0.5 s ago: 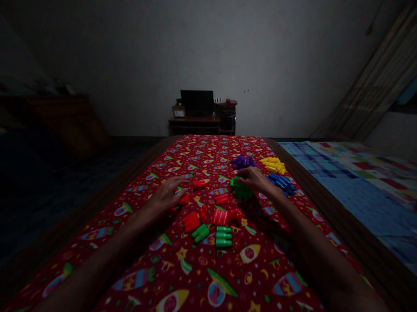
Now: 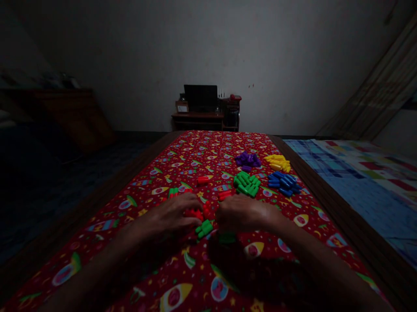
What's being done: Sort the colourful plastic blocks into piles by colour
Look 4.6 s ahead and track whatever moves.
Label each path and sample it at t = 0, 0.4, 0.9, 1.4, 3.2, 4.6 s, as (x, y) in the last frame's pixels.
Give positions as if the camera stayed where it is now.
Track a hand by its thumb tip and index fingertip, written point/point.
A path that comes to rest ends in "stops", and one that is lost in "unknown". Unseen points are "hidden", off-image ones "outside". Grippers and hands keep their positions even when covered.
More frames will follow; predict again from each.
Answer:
green four-tube block: (227, 237) (235, 207) (243, 180) hidden hidden hidden
small green block: (204, 229) (209, 218) (209, 206) (223, 192) hidden hidden
red four-tube block: (224, 213) (224, 213) (224, 213) (224, 213) (224, 213) (238, 227)
left hand: (199, 221)/(202, 216) (203, 222)/(214, 216) (208, 209)/(211, 209) (203, 201)/(205, 195) unknown
right hand: (222, 225)/(226, 227) (231, 245)/(217, 235) (249, 183)/(244, 180) (226, 195)/(224, 196) (255, 172)/(255, 182) (248, 229)/(242, 220)

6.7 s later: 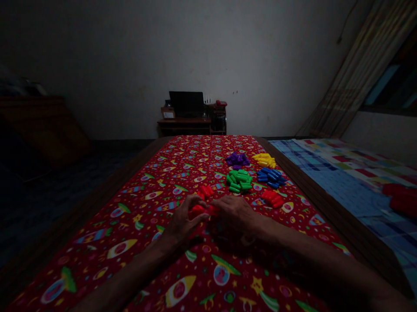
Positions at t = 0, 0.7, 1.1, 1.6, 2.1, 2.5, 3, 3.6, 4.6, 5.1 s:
red plastic block: hidden hidden hidden (190, 202) (205, 217) (261, 189) (264, 193) hidden hidden hidden
left hand: (206, 212)/(202, 202) (199, 206)/(203, 201) (195, 203)/(198, 198) (197, 200)/(193, 195) (216, 219)/(209, 198) (203, 206)/(206, 199) (200, 206)/(207, 203) (199, 207)/(208, 205) (198, 208)/(207, 208) (188, 226)/(195, 206)
right hand: (218, 212)/(208, 205) (258, 204)/(250, 198) (220, 221)/(210, 217) (263, 195)/(264, 199) (215, 227)/(206, 217) (267, 190)/(261, 188) (268, 187)/(270, 191) (251, 191)/(255, 191) (269, 189)/(264, 187) (222, 219)/(216, 216)

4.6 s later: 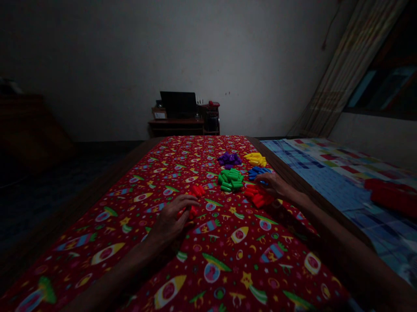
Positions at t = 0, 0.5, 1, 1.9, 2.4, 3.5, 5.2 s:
red plastic block: hidden hidden hidden (187, 206) (217, 215) hidden hidden
red plastic block: hidden hidden hidden (195, 206) (195, 206) (216, 218) hidden
left hand: (189, 208)/(198, 208) (179, 227)/(186, 206) (184, 212)/(189, 198) (185, 202)/(187, 197) (208, 225)/(210, 210) (208, 219)/(208, 202) (207, 216)/(209, 215)
right hand: (260, 187)/(255, 185) (213, 218)/(207, 216) unknown

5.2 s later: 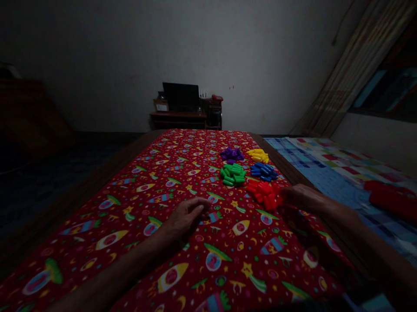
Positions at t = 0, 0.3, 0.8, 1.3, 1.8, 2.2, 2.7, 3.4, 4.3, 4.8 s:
left hand: (209, 208)/(211, 207) (206, 207)/(209, 208) (143, 180)/(149, 176) (132, 183)/(138, 179) (131, 184)/(136, 179) stops

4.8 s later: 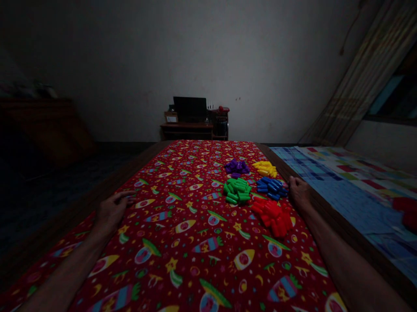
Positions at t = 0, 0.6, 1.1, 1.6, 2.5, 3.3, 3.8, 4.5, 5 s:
pile of purple blocks: (237, 167) (237, 167) (237, 167) (237, 167) (185, 178) hidden hidden hidden hidden
pile of yellow blocks: (265, 168) (265, 168) (265, 168) (264, 169) (214, 179) hidden hidden hidden hidden
pile of blue blocks: (272, 188) (267, 186) (230, 188) (224, 191) hidden hidden hidden hidden hidden
pile of green blocks: (237, 191) (237, 191) (221, 199) (207, 212) hidden hidden hidden hidden hidden
pile of red blocks: (272, 218) (272, 218) (256, 220) (247, 225) hidden hidden hidden hidden hidden
heap of mixed colour blocks: hidden hidden hidden hidden (201, 184) (189, 191) (181, 189) (178, 185) (171, 185)
left hand: (129, 199)/(135, 193) (130, 197)/(137, 193) (133, 196)/(139, 192) (261, 253)/(279, 248) (207, 203)/(211, 202) (203, 216)/(209, 208) (206, 184)/(208, 171) (199, 184)/(199, 180) (222, 183)/(225, 177)
right hand: (290, 175)/(289, 185) (273, 175)/(267, 181) (229, 173)/(219, 181) (273, 152)/(267, 159) (213, 149)/(205, 159) (189, 157)/(182, 169) (218, 172)/(209, 176) (252, 181)/(248, 180) (252, 181)/(248, 180)

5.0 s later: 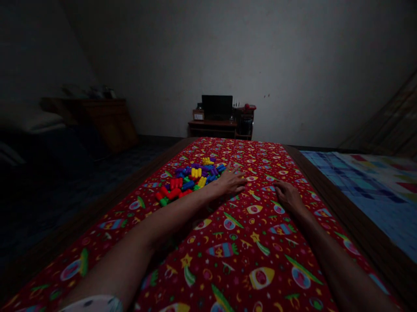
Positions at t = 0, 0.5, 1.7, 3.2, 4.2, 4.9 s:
heap of mixed colour blocks: (192, 180) (194, 185) (195, 184) (202, 180) (198, 176) (202, 180)
left hand: (242, 185)/(245, 180) (205, 172)/(200, 170) (177, 198)/(175, 180) (197, 153)/(201, 154) (222, 192)/(226, 188) (190, 162)/(196, 159)
right hand: (276, 188)/(271, 186) (276, 188)/(271, 186) (276, 188)/(272, 186) (276, 188)/(271, 186) (250, 175)/(251, 170) (290, 192)/(287, 188)

